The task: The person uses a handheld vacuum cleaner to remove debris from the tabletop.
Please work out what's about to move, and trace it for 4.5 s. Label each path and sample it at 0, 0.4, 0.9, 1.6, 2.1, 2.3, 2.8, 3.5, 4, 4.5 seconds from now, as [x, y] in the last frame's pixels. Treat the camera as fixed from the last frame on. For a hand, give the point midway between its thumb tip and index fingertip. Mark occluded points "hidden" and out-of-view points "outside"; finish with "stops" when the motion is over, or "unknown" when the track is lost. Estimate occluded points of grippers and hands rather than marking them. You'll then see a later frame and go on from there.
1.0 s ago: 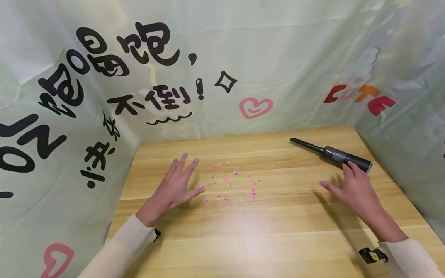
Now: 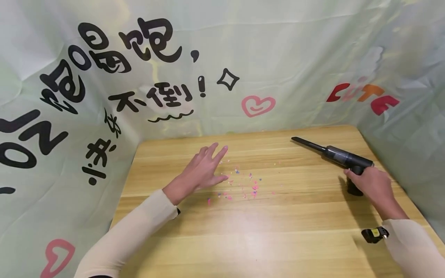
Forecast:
black handheld vacuum cleaner: [341, 157] [342, 156] [341, 156] [343, 158] [338, 158] [336, 158] [328, 161] [323, 164] [325, 169] [334, 173]
left hand: [231, 163] [245, 162] [258, 159] [272, 159] [284, 158] [288, 158] [293, 157] [288, 165] [289, 171] [303, 185]
right hand: [359, 180] [361, 180] [361, 178] [364, 183] [362, 182] [362, 183] [354, 185] [349, 183] [353, 183] [366, 188]

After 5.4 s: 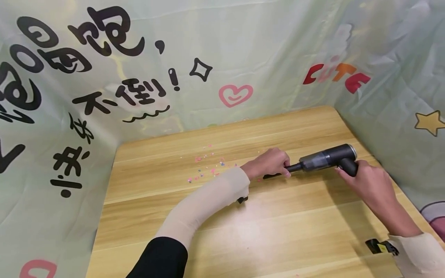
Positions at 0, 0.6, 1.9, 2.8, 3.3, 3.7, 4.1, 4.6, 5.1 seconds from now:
black handheld vacuum cleaner: [319, 161] [321, 160] [318, 156] [310, 151] [318, 150] [325, 150] [330, 147] [326, 143] [320, 137]
left hand: [293, 176] [295, 174] [293, 169] [287, 162] [294, 162] [301, 161] [304, 159] [302, 155] [298, 150]
right hand: [354, 173] [353, 171] [350, 169] [340, 162] [350, 163] [358, 163] [363, 161] [359, 155] [352, 149]

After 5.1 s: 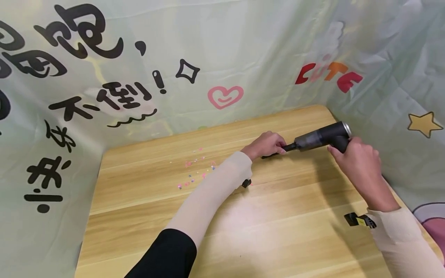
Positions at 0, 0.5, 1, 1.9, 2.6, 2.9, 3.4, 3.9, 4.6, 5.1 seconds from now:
black handheld vacuum cleaner: [313, 139] [307, 136] [303, 135] [305, 140] [291, 134] [287, 132] [282, 134] [281, 140] [297, 148] [309, 142]
left hand: [291, 152] [287, 147] [282, 147] [284, 155] [273, 151] [269, 149] [265, 152] [265, 159] [280, 169] [288, 159]
right hand: [346, 151] [339, 145] [333, 143] [335, 145] [319, 138] [314, 135] [308, 136] [307, 140] [326, 150] [340, 149]

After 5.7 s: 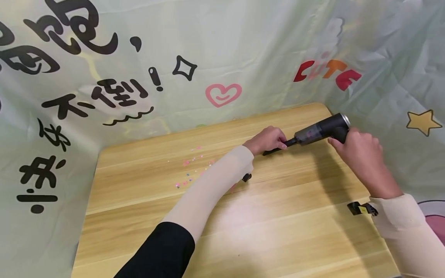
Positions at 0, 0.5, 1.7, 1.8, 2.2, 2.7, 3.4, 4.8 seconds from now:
black handheld vacuum cleaner: [314, 133] [302, 131] [289, 157] [288, 159] [287, 163] [283, 163] [278, 162] [278, 155]
left hand: [291, 148] [281, 145] [269, 177] [268, 179] [267, 183] [263, 182] [258, 180] [258, 171]
right hand: [345, 143] [332, 138] [316, 163] [315, 165] [314, 169] [310, 169] [304, 168] [304, 162]

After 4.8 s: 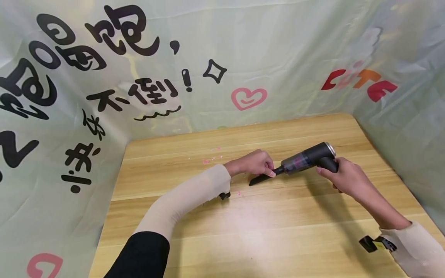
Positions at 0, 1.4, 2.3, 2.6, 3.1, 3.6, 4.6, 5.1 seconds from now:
black handheld vacuum cleaner: [300, 161] [294, 155] [290, 147] [289, 145] [285, 144] [282, 144] [275, 143] [274, 140]
left hand: [278, 175] [273, 168] [271, 160] [270, 158] [266, 157] [264, 157] [257, 156] [256, 154]
right hand: [327, 170] [320, 163] [316, 155] [314, 153] [309, 152] [305, 152] [298, 150] [296, 148]

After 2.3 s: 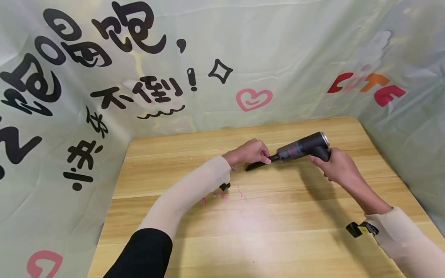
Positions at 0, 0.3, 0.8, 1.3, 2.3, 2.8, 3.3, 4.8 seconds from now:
black handheld vacuum cleaner: [295, 150] [294, 148] [289, 147] [286, 146] [279, 145] [278, 142] [277, 141] [256, 137]
left hand: [275, 162] [274, 161] [270, 159] [267, 159] [261, 157] [260, 155] [259, 152] [240, 150]
right hand: [321, 158] [319, 156] [314, 155] [310, 155] [303, 152] [300, 151] [299, 148] [278, 142]

